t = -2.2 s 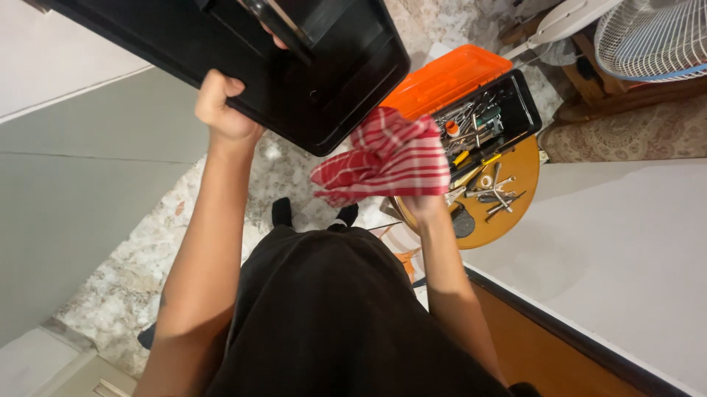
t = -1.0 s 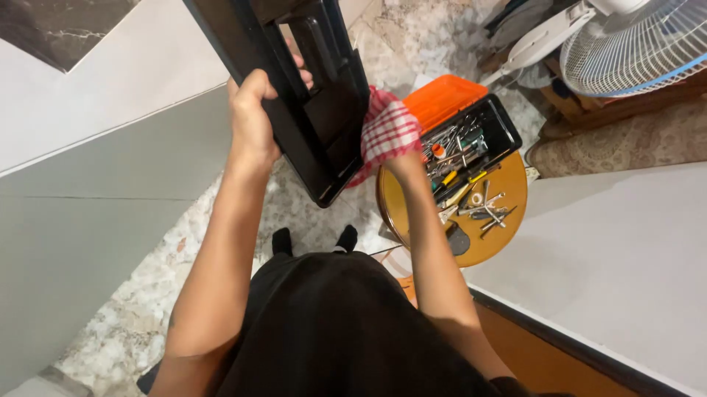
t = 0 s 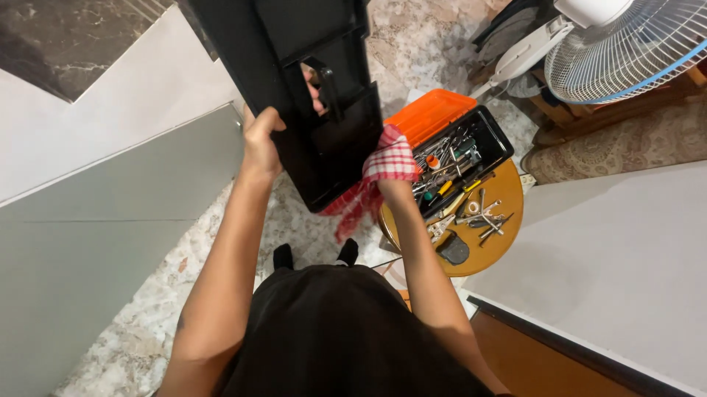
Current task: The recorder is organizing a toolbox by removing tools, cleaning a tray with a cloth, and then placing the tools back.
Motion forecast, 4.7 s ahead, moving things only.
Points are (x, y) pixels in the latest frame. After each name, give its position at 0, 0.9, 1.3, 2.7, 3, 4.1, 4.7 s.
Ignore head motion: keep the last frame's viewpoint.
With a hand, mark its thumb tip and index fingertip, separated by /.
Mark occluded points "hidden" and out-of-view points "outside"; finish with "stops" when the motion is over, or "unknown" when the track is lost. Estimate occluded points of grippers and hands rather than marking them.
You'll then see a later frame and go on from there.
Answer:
black plastic toolbox tray: (304, 83) (261, 78) (266, 88) (222, 79) (235, 78) (289, 90) (359, 132)
red and white checkered cloth: (381, 171) (368, 170) (386, 150) (373, 155) (353, 168) (339, 188) (313, 171)
left hand: (278, 117)/(305, 75) (265, 124)/(282, 93) (267, 131)/(289, 100) (247, 125)/(254, 80) (265, 125)/(274, 93) (271, 131)/(316, 102) (320, 164)/(328, 153)
right hand: (376, 148)/(375, 128) (364, 152)/(366, 139) (386, 142)/(395, 130) (365, 163)/(381, 138) (354, 180)/(356, 149) (340, 177)/(333, 161) (303, 143)/(300, 142)

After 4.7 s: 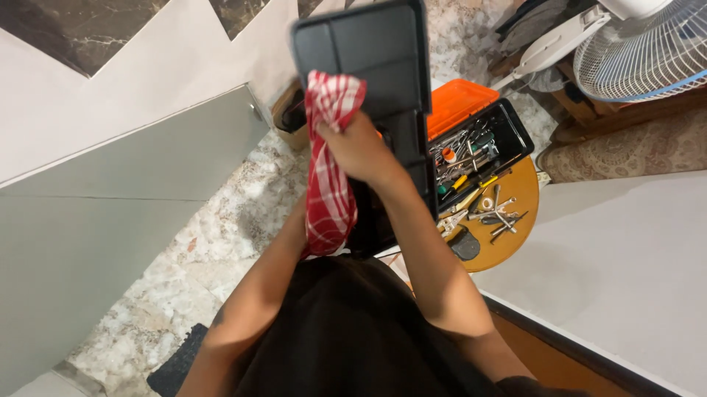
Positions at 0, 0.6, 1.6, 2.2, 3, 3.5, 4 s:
black plastic toolbox tray: (376, 116) (380, 163) (350, 105) (319, 75) (310, 84) (306, 89) (318, 110)
red and white checkered cloth: (329, 154) (345, 162) (340, 196) (364, 193) (361, 144) (343, 155) (366, 165)
left hand: (333, 147)/(342, 136) (331, 155)/(354, 152) (278, 91)/(345, 91) (226, 71)/(296, 47) (239, 80)/(313, 76) (230, 71)/(304, 74) (249, 70)/(314, 94)
right hand: (320, 125)/(317, 123) (354, 112)/(363, 113) (336, 208)/(341, 203) (369, 191)/(364, 200) (354, 156)/(369, 126) (342, 181)/(362, 126) (366, 185)/(356, 159)

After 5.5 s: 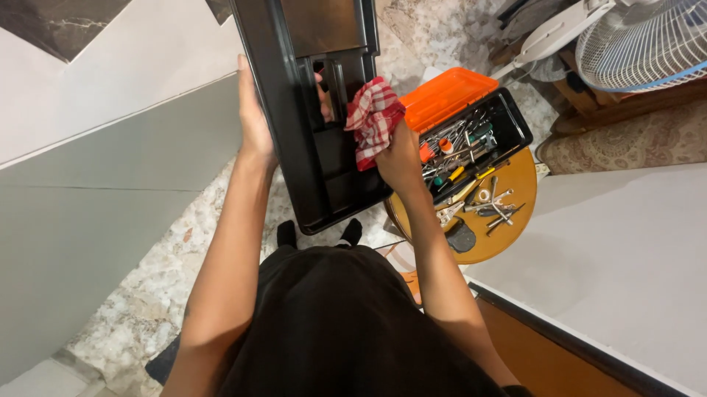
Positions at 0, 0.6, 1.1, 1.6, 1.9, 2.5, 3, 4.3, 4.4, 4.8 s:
black plastic toolbox tray: (318, 97) (326, 108) (347, 107) (345, 100) (344, 107) (335, 104) (332, 103) (333, 99) (333, 103) (325, 98)
red and white checkered cloth: (373, 119) (358, 156) (383, 141) (375, 145) (380, 141) (367, 150) (360, 154) (389, 138) (426, 144) (444, 150)
left hand: (234, 59)/(319, 79) (262, 74)/(329, 92) (298, 86)/(352, 102) (291, 91)/(345, 89) (296, 98)/(343, 105) (276, 81)/(337, 92) (265, 74)/(334, 86) (268, 83)/(335, 84) (252, 75)/(333, 87) (230, 62)/(323, 77)
right hand: (382, 135)/(384, 116) (349, 163)/(367, 121) (370, 154)/(396, 117) (359, 149)/(378, 123) (367, 148)/(380, 130) (351, 165)/(405, 115) (356, 144)/(388, 118) (394, 148)/(393, 151) (420, 141)/(410, 143) (497, 115)/(459, 94)

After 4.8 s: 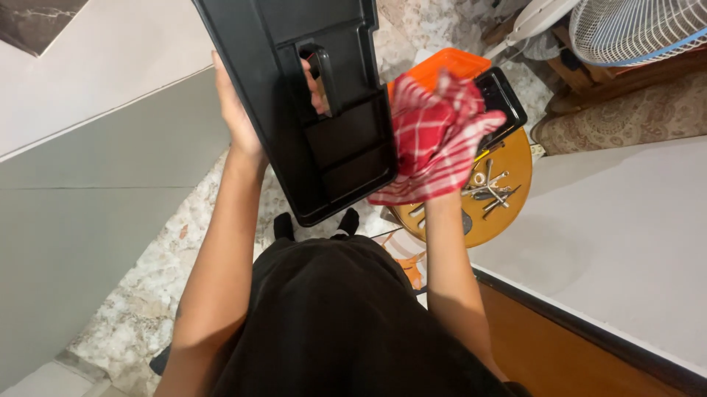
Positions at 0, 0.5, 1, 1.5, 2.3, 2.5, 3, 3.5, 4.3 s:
black plastic toolbox tray: (309, 90) (329, 94) (333, 82) (377, 87) (345, 112) (355, 124) (366, 126) (353, 122) (347, 143)
red and white checkered cloth: (435, 138) (439, 128) (416, 156) (415, 148) (418, 148) (416, 142) (413, 142) (421, 141) (404, 152)
left hand: (207, 58)/(305, 68) (235, 61)/(331, 76) (235, 49)/(334, 62) (324, 101)/(369, 104) (280, 61)/(349, 100) (294, 75)/(358, 109) (320, 112)/(361, 135) (291, 103)/(354, 117) (299, 103)/(348, 136)
right hand: (488, 98)/(449, 78) (422, 110)/(429, 96) (395, 137)/(399, 128) (380, 115)/(373, 110) (402, 125)/(393, 115) (396, 113)/(390, 119) (397, 116)/(390, 125) (384, 150)/(384, 132) (375, 157)/(369, 159)

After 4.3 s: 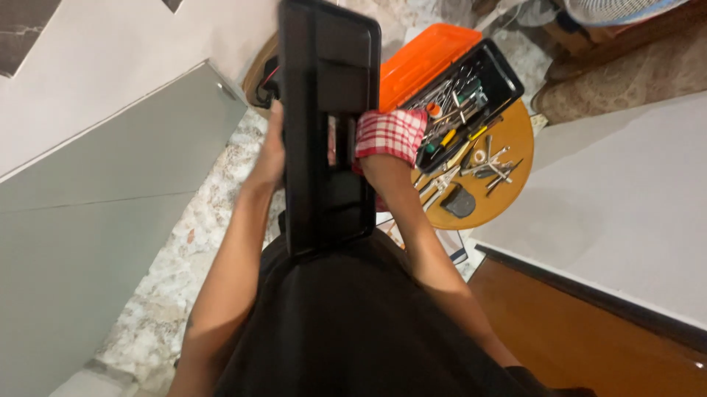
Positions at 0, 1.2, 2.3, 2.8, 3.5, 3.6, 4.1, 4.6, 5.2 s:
black plastic toolbox tray: (329, 135) (330, 148) (339, 146) (343, 144) (338, 145) (338, 145) (338, 146) (332, 144) (346, 135)
red and white checkered cloth: (390, 138) (381, 167) (392, 150) (395, 146) (389, 156) (387, 153) (381, 139) (360, 155) (364, 137)
left hand: (274, 97)/(330, 127) (276, 105)/(329, 137) (290, 109)/(337, 141) (294, 105)/(342, 140) (281, 105)/(321, 115) (283, 103)/(333, 136) (287, 106)/(333, 134) (279, 106)/(325, 135) (299, 106)/(334, 117)
right hand: (360, 146)/(355, 149) (369, 182)/(366, 169) (365, 164)/(367, 159) (373, 161)/(369, 161) (377, 179)/(369, 167) (374, 177)/(366, 161) (361, 175)/(368, 166) (376, 179)/(367, 173) (333, 145)/(333, 135)

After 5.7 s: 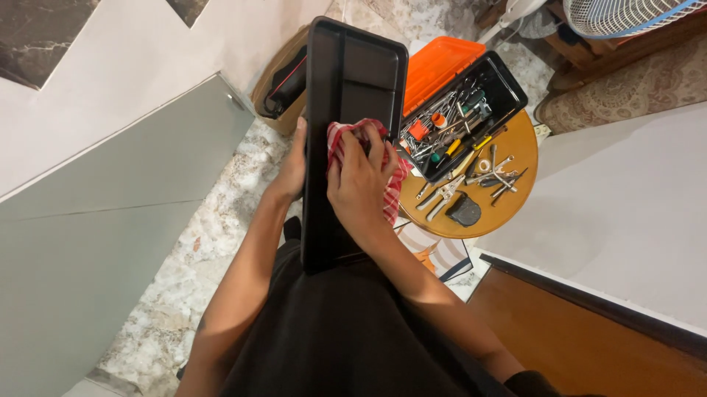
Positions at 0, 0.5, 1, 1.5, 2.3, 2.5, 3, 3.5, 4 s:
black plastic toolbox tray: (350, 146) (346, 146) (351, 152) (357, 152) (332, 137) (327, 157) (313, 200) (311, 205) (300, 218)
red and white checkered cloth: (365, 149) (356, 174) (358, 144) (370, 135) (374, 165) (418, 162) (359, 149) (359, 169) (350, 219)
left hand: (299, 120)/(339, 126) (292, 114)/(333, 121) (307, 117)/(340, 118) (322, 119)/(350, 122) (280, 94)/(327, 127) (278, 109)/(310, 121) (308, 140)/(318, 163) (310, 146)/(323, 168) (307, 160)/(320, 172)
right hand: (334, 163)/(343, 133) (341, 187)/(323, 165) (349, 165)/(344, 143) (354, 148)/(359, 121) (399, 156)/(394, 141) (450, 135)/(453, 124) (355, 145)/(355, 136) (344, 178)/(342, 171) (363, 230)/(348, 230)

